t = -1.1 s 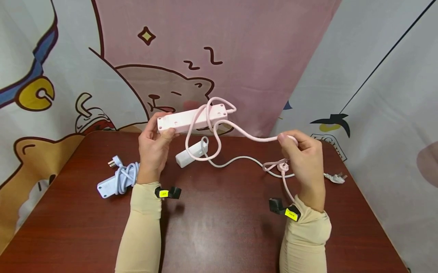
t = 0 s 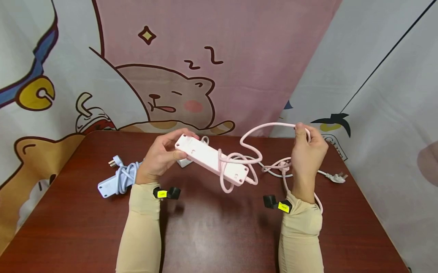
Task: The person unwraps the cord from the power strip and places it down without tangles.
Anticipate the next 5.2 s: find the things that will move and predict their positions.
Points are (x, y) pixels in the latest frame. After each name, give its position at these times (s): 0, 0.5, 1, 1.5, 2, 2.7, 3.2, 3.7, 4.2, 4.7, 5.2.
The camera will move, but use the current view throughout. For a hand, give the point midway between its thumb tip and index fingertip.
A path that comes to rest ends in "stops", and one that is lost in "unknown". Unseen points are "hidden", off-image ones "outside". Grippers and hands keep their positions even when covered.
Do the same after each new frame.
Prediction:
pink power strip with cord: (211, 159) (205, 155) (198, 137) (187, 125) (194, 126) (192, 125) (191, 123) (195, 127) (202, 146) (194, 144) (182, 135)
left hand: (197, 145) (185, 140) (178, 129) (166, 121) (174, 123) (172, 122) (172, 121) (177, 122) (186, 133) (175, 129) (161, 122)
right hand: (303, 125) (303, 136) (306, 147) (317, 167) (304, 140) (227, 158) (226, 152) (241, 136) (265, 125) (268, 127) (274, 134)

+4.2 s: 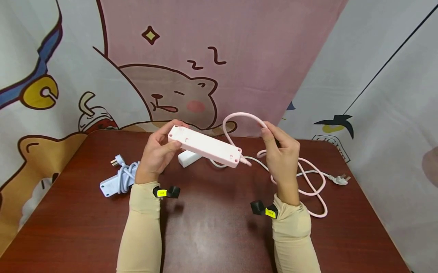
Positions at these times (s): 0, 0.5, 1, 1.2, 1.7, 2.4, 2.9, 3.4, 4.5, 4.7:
pink power strip with cord: (205, 146) (197, 145) (186, 135) (187, 135) (180, 152) (168, 184) (168, 194) (169, 199) (168, 186) (168, 186)
left hand: (189, 133) (177, 129) (164, 123) (165, 122) (160, 145) (150, 182) (153, 193) (154, 200) (97, 178) (105, 177)
right hand: (268, 126) (271, 128) (277, 135) (276, 140) (268, 148) (258, 162) (260, 173) (251, 160) (164, 154) (160, 153)

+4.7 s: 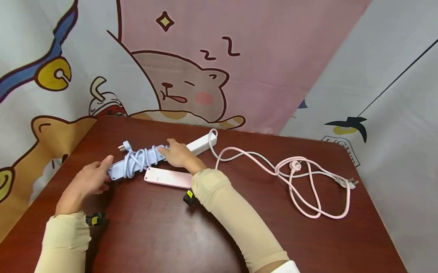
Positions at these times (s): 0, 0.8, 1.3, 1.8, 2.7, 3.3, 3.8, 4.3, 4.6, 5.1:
light blue power strip with cord: (138, 162) (137, 151) (145, 139) (184, 121) (228, 120) (229, 118) (228, 121) (227, 122) (225, 124) (226, 128)
left hand: (112, 163) (117, 153) (121, 141) (163, 116) (212, 120) (213, 118) (219, 122) (218, 122) (214, 122) (209, 124)
right hand: (167, 143) (169, 141) (184, 131) (224, 122) (269, 123) (254, 121) (242, 126) (247, 126) (251, 124) (259, 122)

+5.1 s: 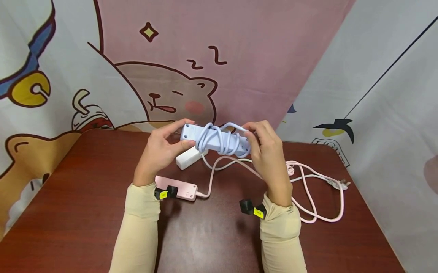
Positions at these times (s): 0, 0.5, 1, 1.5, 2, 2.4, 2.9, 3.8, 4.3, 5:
light blue power strip with cord: (216, 140) (213, 145) (204, 141) (195, 131) (191, 124) (187, 122) (187, 122) (190, 128) (194, 143) (182, 135)
left hand: (199, 134) (194, 135) (183, 130) (172, 123) (167, 119) (165, 118) (164, 118) (169, 122) (173, 127) (156, 119)
right hand: (249, 129) (256, 129) (254, 132) (250, 137) (247, 143) (247, 146) (245, 147) (270, 127) (286, 123) (283, 134)

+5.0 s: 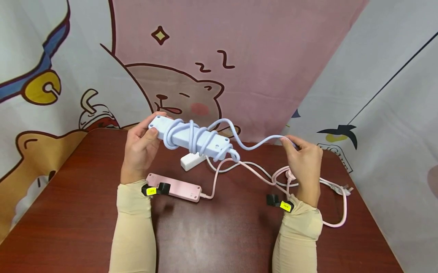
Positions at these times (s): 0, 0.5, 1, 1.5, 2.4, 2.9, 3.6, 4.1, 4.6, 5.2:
light blue power strip with cord: (190, 136) (187, 129) (193, 130) (193, 131) (186, 123) (189, 124) (194, 138) (190, 142) (192, 138) (197, 137)
right hand: (288, 137) (276, 158) (268, 153) (246, 134) (234, 148) (246, 147) (278, 129) (276, 132) (269, 138) (254, 141)

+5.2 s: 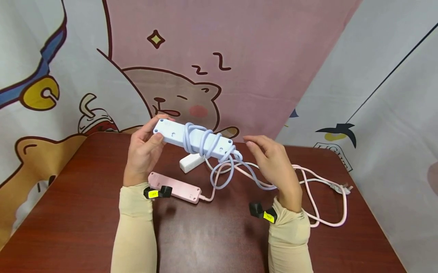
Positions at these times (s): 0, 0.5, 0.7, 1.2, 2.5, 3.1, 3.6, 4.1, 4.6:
light blue power strip with cord: (194, 139) (189, 134) (184, 131) (179, 121) (187, 128) (191, 136) (190, 141) (184, 131) (181, 128)
left hand: (171, 124) (164, 120) (159, 119) (153, 115) (163, 119) (167, 122) (167, 125) (158, 120) (154, 119)
right hand: (251, 142) (231, 159) (231, 159) (239, 139) (249, 139) (269, 127) (268, 128) (258, 136) (252, 144)

